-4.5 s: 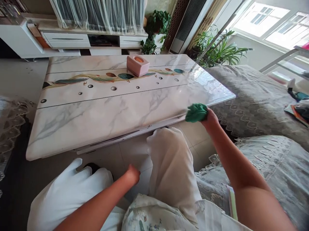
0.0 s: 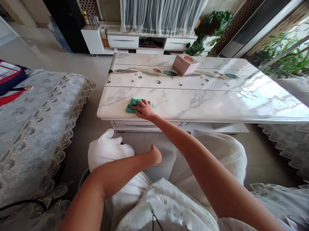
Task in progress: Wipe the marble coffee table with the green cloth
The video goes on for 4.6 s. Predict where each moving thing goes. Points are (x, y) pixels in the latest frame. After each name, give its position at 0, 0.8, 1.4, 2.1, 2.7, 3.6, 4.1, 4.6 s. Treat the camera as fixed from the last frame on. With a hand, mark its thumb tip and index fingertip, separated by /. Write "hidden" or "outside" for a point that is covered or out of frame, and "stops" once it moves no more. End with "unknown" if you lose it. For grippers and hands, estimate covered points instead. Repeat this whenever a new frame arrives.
green cloth: (138, 105) (136, 104) (137, 99) (135, 84) (140, 103) (154, 104) (150, 92) (156, 80)
left hand: (158, 163)/(157, 160) (158, 163)/(157, 158) (152, 164)/(151, 161) (151, 161)/(151, 160) (150, 163)/(150, 162) (150, 163)/(149, 159) (152, 164)/(150, 161) (153, 164)/(153, 160)
right hand: (136, 112)/(132, 108) (135, 109)/(131, 105) (134, 101)/(131, 99) (132, 85)/(130, 84) (142, 105)/(139, 103) (156, 107)/(152, 105) (148, 94)/(148, 94) (153, 77)/(153, 78)

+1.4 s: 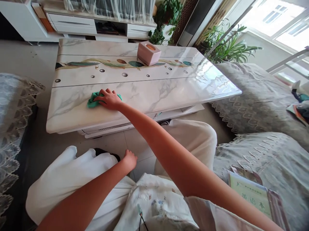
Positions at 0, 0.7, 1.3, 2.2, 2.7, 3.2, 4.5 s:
green cloth: (101, 99) (96, 81) (107, 103) (123, 101) (116, 88) (121, 73) (133, 92)
right hand: (99, 102)/(94, 100) (92, 82)/(89, 81) (110, 104)/(106, 103) (126, 104)/(122, 102) (115, 91)/(115, 91) (117, 70)/(118, 71) (134, 95)/(132, 95)

